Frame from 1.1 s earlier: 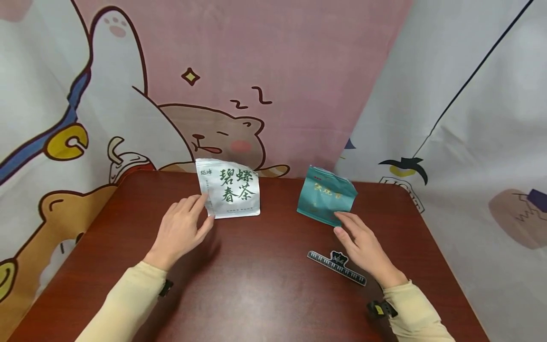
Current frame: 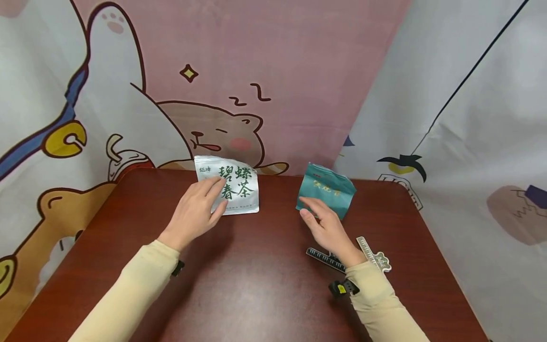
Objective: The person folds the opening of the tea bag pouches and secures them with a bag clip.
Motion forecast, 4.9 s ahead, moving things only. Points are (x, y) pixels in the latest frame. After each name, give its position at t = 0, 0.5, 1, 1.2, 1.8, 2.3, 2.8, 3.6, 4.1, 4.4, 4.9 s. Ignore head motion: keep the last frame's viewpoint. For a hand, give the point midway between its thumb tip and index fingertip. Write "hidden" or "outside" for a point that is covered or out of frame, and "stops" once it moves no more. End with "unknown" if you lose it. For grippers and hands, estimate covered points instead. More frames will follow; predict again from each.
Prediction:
left hand: (231, 191) (233, 178) (235, 167) (236, 166) (236, 163) (237, 165) (238, 167) (240, 173) stops
right hand: (306, 204) (293, 198) (281, 194) (278, 190) (266, 184) (257, 178) (255, 182) stops

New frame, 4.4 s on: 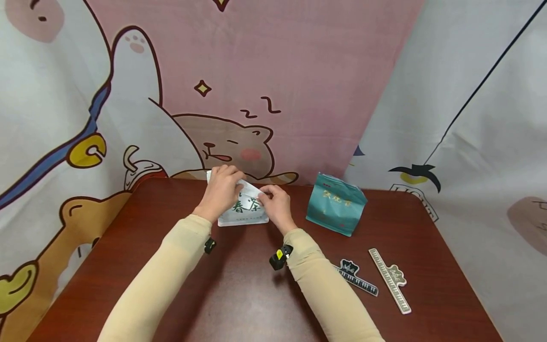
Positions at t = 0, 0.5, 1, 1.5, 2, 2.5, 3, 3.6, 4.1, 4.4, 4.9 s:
right hand: (265, 193) (266, 193) (266, 194) (269, 194) (268, 194) (269, 196) (274, 198) (286, 203) (297, 209) (302, 212) (311, 219)

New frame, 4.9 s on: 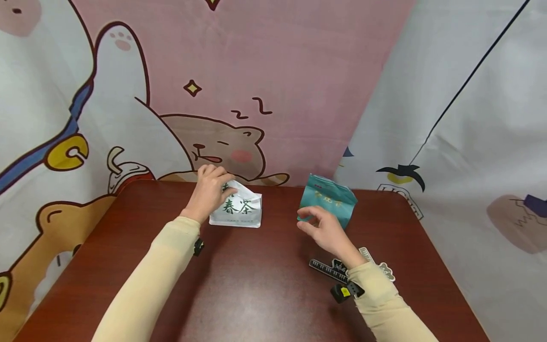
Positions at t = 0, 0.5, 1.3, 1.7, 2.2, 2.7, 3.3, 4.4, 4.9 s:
black piano-key bag clip: (336, 272) (336, 272) (336, 272) (336, 272) (336, 272) (335, 272) (335, 274) (328, 261) (321, 248)
right hand: (303, 220) (312, 228) (328, 240) (336, 246) (341, 256) (344, 264) (346, 268) (336, 257) (327, 246)

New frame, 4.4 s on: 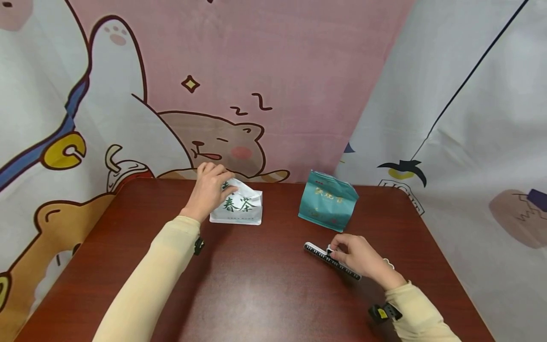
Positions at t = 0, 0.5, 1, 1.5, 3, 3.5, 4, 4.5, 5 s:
black piano-key bag clip: (332, 259) (322, 247) (314, 236) (311, 221) (291, 207) (287, 207) (282, 205) (277, 205) (272, 202)
right hand: (337, 254) (329, 243) (322, 232) (320, 220) (301, 206) (296, 204) (291, 203) (287, 200) (282, 197)

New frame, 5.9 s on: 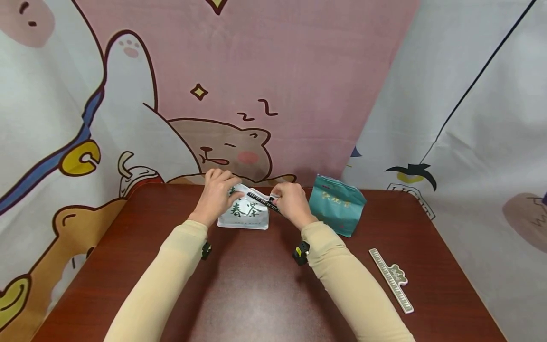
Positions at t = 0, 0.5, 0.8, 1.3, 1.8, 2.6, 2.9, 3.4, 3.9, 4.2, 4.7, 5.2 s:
black piano-key bag clip: (268, 201) (264, 200) (261, 198) (256, 196) (255, 195) (254, 194) (254, 193) (252, 191) stops
left hand: (249, 189) (249, 189) (249, 189) (250, 186) (242, 181) (241, 180) (240, 179) (237, 176) (236, 177) (236, 177) (237, 178) (241, 178)
right hand: (280, 198) (276, 196) (274, 195) (268, 193) (271, 193) (266, 190) (266, 189) (264, 186) (263, 186) (263, 186) (263, 185) (276, 190)

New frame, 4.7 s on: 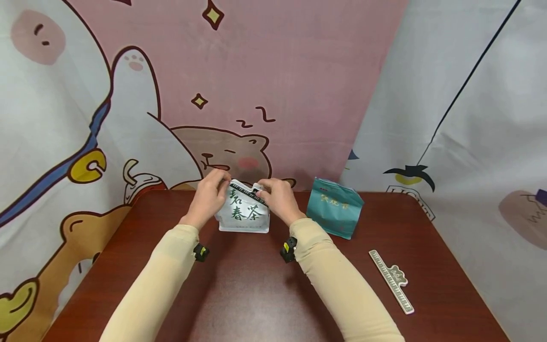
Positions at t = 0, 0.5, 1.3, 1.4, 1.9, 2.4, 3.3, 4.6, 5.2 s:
left hand: (236, 181) (240, 182) (257, 186) (259, 187) (274, 194) (290, 198) (313, 192) (334, 189) (336, 188)
right hand: (262, 188) (275, 193) (298, 203) (300, 206) (314, 211) (329, 216) (349, 215) (364, 195) (359, 196)

